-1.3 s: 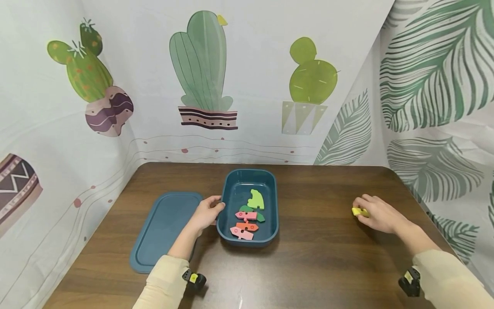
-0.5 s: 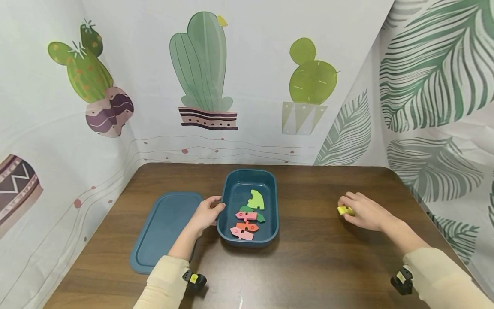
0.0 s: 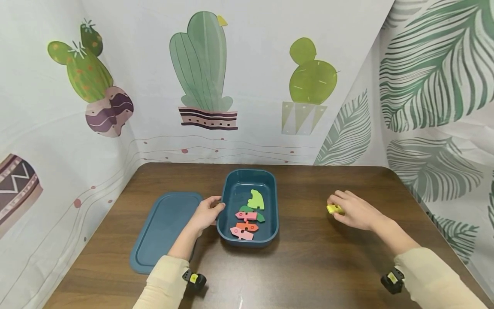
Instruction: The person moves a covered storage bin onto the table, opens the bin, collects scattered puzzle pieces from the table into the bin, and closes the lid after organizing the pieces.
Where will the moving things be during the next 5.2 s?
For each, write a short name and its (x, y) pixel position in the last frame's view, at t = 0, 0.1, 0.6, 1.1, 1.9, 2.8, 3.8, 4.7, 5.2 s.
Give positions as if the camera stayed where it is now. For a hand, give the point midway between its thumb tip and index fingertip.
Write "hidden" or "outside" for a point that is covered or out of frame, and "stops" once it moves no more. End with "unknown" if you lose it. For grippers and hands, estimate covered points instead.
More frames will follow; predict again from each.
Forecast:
yellow puzzle piece: (334, 209) (332, 209) (315, 207) (302, 209) (283, 206) (266, 199) (252, 196) (248, 196) (246, 197)
right hand: (334, 212) (332, 211) (316, 210) (302, 212) (282, 208) (265, 202) (251, 198) (247, 199) (246, 200)

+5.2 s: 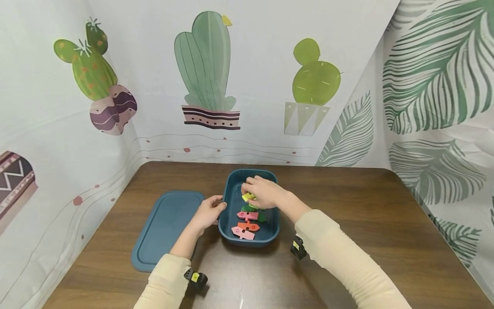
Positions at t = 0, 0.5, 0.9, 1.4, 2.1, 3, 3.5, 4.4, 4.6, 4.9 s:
left hand: (227, 201) (227, 201) (227, 201) (227, 201) (224, 200) (208, 199) (195, 201) (170, 203) (165, 204) (158, 207)
right hand: (248, 200) (243, 199) (242, 198) (242, 199) (237, 203) (230, 204) (223, 205) (205, 206) (201, 207) (195, 213)

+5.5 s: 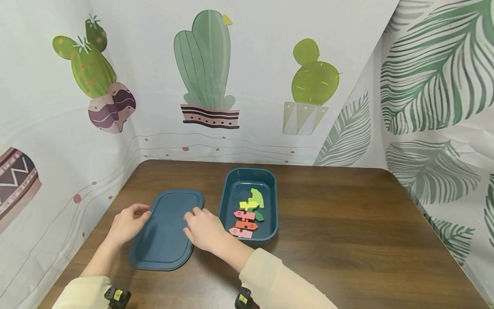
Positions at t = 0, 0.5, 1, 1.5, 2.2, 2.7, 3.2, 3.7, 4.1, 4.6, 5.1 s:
teal plastic bin lid: (168, 227) (168, 227) (168, 227) (168, 227) (168, 227) (169, 227) (167, 225) (161, 220) (160, 216) (165, 211) (173, 206)
left hand: (150, 210) (148, 216) (145, 219) (144, 222) (144, 222) (144, 225) (141, 223) (134, 220) (134, 215) (138, 209) (147, 203)
right hand: (187, 224) (190, 231) (194, 235) (193, 230) (193, 227) (192, 226) (190, 223) (189, 217) (192, 208) (198, 204) (207, 201)

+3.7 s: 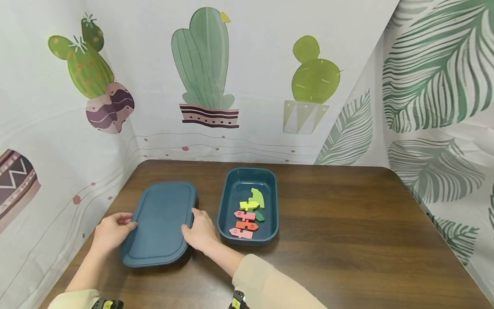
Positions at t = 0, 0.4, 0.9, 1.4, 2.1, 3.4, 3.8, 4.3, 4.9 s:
teal plastic bin lid: (160, 221) (160, 217) (164, 213) (172, 207) (186, 203) (218, 197) (228, 197) (238, 197) (247, 197)
left hand: (133, 221) (133, 216) (138, 210) (146, 204) (160, 199) (193, 194) (203, 192) (215, 192) (223, 193)
right hand: (189, 217) (191, 209) (197, 205) (206, 202) (219, 198) (249, 194) (258, 194) (269, 196) (277, 196)

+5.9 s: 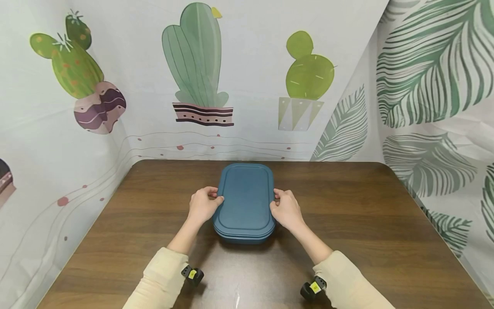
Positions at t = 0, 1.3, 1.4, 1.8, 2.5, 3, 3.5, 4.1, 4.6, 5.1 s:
left hand: (221, 194) (221, 197) (222, 197) (222, 197) (222, 199) (224, 208) (226, 213) (227, 213) (225, 206) (225, 193)
right hand: (276, 196) (276, 199) (276, 199) (275, 199) (272, 202) (268, 210) (265, 217) (265, 218) (268, 212) (268, 197)

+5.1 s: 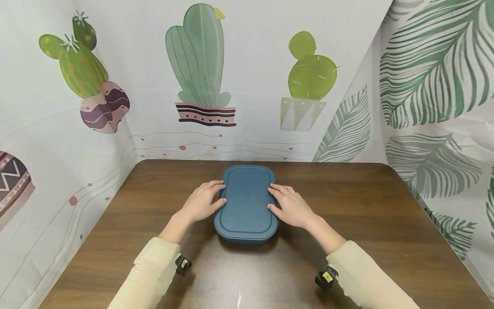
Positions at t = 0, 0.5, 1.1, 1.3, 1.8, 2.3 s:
left hand: (227, 193) (227, 185) (229, 181) stops
right hand: (270, 198) (271, 187) (268, 181) stops

